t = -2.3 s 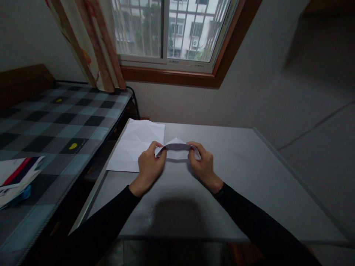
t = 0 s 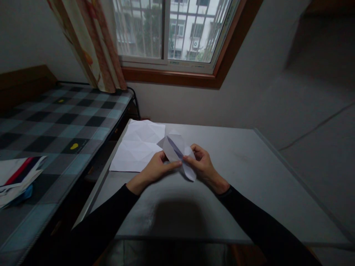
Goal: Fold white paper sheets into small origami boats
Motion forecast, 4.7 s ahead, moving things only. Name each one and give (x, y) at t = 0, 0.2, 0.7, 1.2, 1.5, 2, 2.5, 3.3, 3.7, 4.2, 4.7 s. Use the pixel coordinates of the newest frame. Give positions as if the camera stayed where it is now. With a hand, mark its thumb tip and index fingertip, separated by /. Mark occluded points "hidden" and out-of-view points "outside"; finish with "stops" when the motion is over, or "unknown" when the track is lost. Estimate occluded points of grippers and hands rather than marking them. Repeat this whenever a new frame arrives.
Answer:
creased white paper sheet: (177, 153) (180, 155) (179, 149) (153, 146) (139, 147) (138, 147) (140, 150) (142, 143) (139, 140) stops
left hand: (181, 163)/(180, 156) (176, 155)/(176, 150) (158, 144)/(153, 142) (127, 161)/(127, 175) (115, 167)/(112, 182) (140, 170)/(135, 155) (142, 171)/(136, 154) (144, 158)/(136, 146) (168, 166)/(165, 149) (184, 174)/(179, 156) (173, 165)/(164, 147)
right hand: (182, 157)/(188, 157) (188, 150)/(193, 153) (206, 136)/(207, 141) (179, 123)/(179, 127) (150, 119)/(151, 123) (132, 146)/(124, 139) (141, 139)/(140, 128) (163, 158)/(161, 143) (200, 167)/(200, 148) (201, 169)/(202, 151) (197, 169)/(200, 151)

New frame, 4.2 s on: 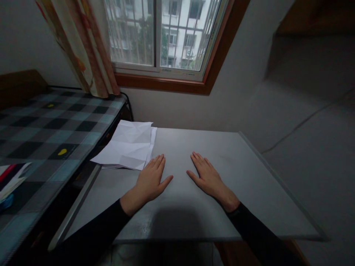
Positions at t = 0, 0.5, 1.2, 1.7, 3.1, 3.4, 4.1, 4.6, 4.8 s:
creased white paper sheet: (128, 145) (128, 145) (128, 145) (128, 145) (163, 152) (166, 157) (173, 167) (171, 164) (172, 164)
left hand: (171, 176)/(167, 159) (161, 167)/(153, 150) (159, 170)/(150, 153) (159, 171)/(151, 154) (168, 183)/(174, 177) (158, 156)/(158, 149) (156, 157)/(154, 145) (154, 155)/(154, 151) (155, 157)/(154, 151)
right hand: (188, 171)/(189, 154) (185, 171)/(187, 153) (184, 171)/(188, 152) (184, 169)/(185, 155) (180, 159)/(174, 149) (184, 155)/(179, 154) (182, 157)/(191, 136) (181, 159)/(181, 152) (181, 158)/(181, 153)

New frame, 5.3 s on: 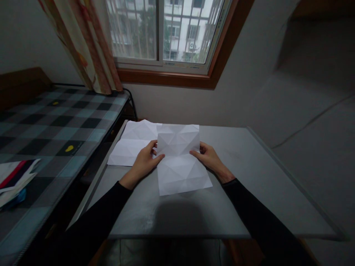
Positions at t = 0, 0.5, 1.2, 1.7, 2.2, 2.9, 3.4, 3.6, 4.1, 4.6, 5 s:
creased white paper sheet: (181, 158) (179, 156) (179, 168) (176, 168) (178, 169) (178, 167) (174, 159) (174, 158) (178, 157) (181, 157) (182, 155)
left hand: (163, 155)/(161, 143) (160, 152)/(159, 147) (158, 158)/(162, 160) (173, 170)/(176, 156) (176, 176)/(174, 155) (171, 162)/(168, 149) (159, 148)/(160, 142) (166, 155)/(167, 143) (174, 170)/(175, 154) (175, 170)/(177, 157) (165, 153)/(159, 140)
right hand: (190, 152)/(189, 147) (190, 152)/(191, 147) (197, 156)/(190, 157) (178, 169)/(175, 151) (183, 165)/(183, 147) (188, 159)/(186, 152) (190, 157)/(186, 144) (184, 163)/(179, 149) (190, 157)/(185, 148) (192, 155)/(193, 140) (197, 150)/(200, 140)

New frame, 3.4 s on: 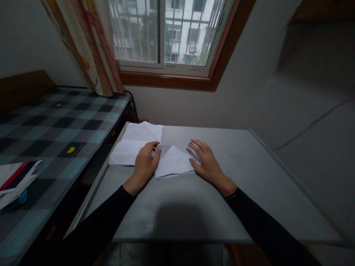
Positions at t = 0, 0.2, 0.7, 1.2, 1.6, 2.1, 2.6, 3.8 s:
creased white paper sheet: (175, 162) (175, 161) (179, 160) (181, 160) (182, 157) (180, 160) (181, 161) (175, 161)
left hand: (160, 151)/(160, 144) (166, 158)/(168, 145) (175, 172)/(175, 156) (176, 173)/(177, 159) (166, 155)/(159, 142) (162, 157)/(162, 145) (173, 169)/(178, 159) (173, 169)/(172, 153)
right hand: (191, 159)/(187, 146) (184, 166)/(179, 152) (191, 160)/(185, 151) (193, 158)/(194, 142) (197, 153)/(200, 142) (193, 158)/(191, 150) (192, 158)/(186, 151) (180, 171)/(177, 152)

